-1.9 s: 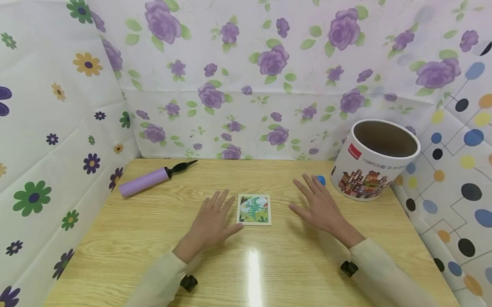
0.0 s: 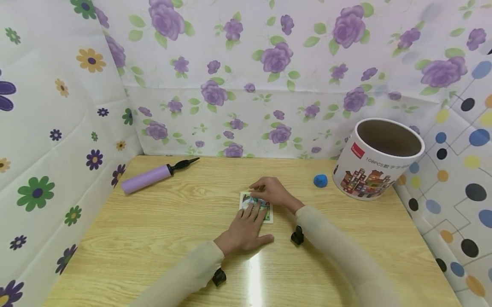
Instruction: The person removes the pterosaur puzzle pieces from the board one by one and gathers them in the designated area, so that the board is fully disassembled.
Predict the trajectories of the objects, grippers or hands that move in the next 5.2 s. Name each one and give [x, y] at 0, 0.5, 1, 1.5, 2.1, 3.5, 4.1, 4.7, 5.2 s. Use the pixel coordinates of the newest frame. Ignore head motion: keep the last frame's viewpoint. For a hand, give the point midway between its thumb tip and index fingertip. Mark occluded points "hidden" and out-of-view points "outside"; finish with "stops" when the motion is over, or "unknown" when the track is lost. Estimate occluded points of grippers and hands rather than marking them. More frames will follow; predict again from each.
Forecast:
white puzzle piece with dark leaves: [247, 199] [246, 199] [246, 198] [247, 198] [247, 197] [248, 197] [274, 191] [285, 199] [284, 199]
right hand: [247, 190] [243, 195] [242, 197] [242, 198] [242, 197] [244, 191] [272, 185] [281, 191] [279, 193]

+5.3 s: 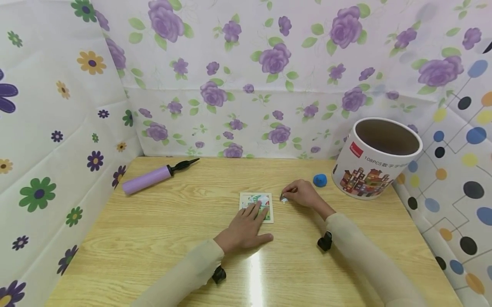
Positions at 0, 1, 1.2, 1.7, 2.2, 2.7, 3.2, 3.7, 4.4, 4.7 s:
pale puzzle piece with teal and yellow markings: [256, 199] [256, 199] [256, 199] [256, 199] [254, 199] [254, 198] [254, 199] [256, 195] [286, 196] [295, 196]
right hand: [279, 193] [261, 188] [255, 189] [247, 193] [246, 198] [246, 197] [249, 194] [253, 190] [280, 189] [288, 189]

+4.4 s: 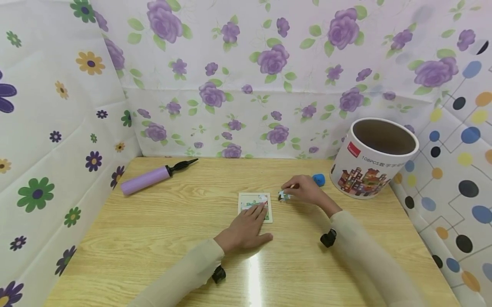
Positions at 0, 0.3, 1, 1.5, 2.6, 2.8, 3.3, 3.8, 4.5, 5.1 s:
pale puzzle piece with teal and yellow markings: [284, 195] [294, 196] stops
pale blue puzzle piece with red spot: [263, 199] [263, 199] [263, 199] [263, 199] [263, 199] [263, 199] [263, 199] [262, 200] [273, 198] [299, 196]
right hand: [279, 189] [287, 189] [290, 193] [288, 189] [258, 192] [257, 195] [256, 199] [256, 198] [269, 191] [296, 190]

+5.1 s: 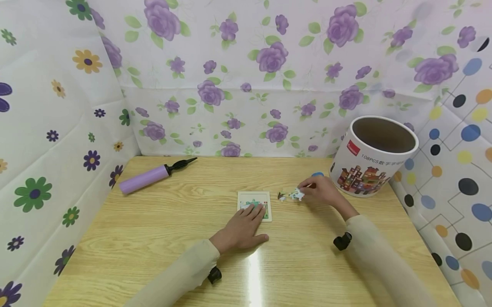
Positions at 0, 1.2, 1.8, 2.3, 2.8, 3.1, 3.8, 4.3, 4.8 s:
pale blue puzzle piece with red spot: [298, 194] [309, 197] hidden hidden [310, 197] stops
right hand: [295, 189] [305, 191] [288, 189] [268, 190] [251, 193] [244, 197] [239, 201] stops

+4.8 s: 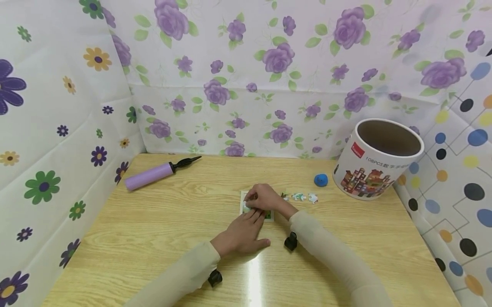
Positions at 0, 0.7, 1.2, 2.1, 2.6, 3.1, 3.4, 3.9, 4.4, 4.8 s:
pale blue puzzle piece with green edge: [247, 206] [248, 204] [257, 199] [285, 202] [286, 208] stops
right hand: [243, 201] [243, 199] [252, 191] [280, 196] [281, 202] [280, 203] [280, 202] [272, 199] [260, 198] [253, 199]

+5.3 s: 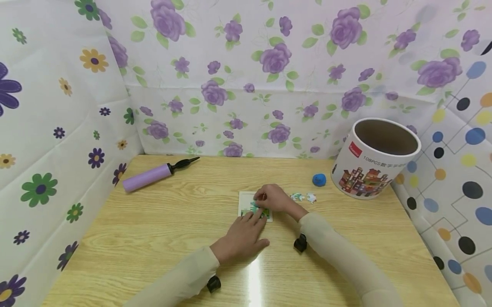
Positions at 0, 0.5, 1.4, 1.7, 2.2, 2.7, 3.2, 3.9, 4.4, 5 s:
teal pterosaur body puzzle piece: [254, 206] [255, 207] [255, 206] [256, 203] [278, 200] [295, 202] [299, 209] stops
right hand: [251, 201] [251, 201] [251, 199] [253, 195] [274, 192] [292, 196] [295, 201] [295, 203] [293, 200] [271, 198]

